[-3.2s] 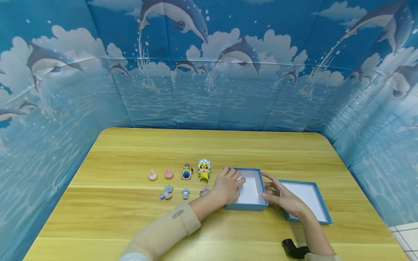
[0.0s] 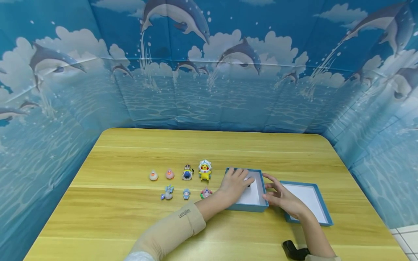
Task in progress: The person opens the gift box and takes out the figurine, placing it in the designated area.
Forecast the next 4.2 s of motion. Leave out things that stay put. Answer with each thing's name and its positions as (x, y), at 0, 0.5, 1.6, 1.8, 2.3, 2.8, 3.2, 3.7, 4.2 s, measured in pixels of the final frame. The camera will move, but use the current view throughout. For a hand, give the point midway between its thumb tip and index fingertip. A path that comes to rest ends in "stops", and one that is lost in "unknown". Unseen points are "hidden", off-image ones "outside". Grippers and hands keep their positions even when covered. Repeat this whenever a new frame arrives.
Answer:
small yellow and black figurine: (247, 184) (244, 177) (200, 178) (192, 178) (169, 186) (154, 192) stops
left hand: (256, 184) (252, 178) (207, 177) (199, 178) (176, 185) (162, 191) (160, 194) stops

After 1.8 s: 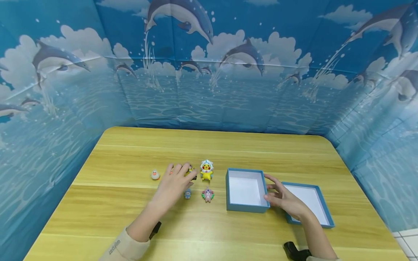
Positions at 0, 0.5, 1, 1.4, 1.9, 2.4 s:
small yellow and black figurine: (193, 178) (171, 185) (156, 191) stops
left hand: (201, 178) (177, 185) (163, 190) (161, 193) stops

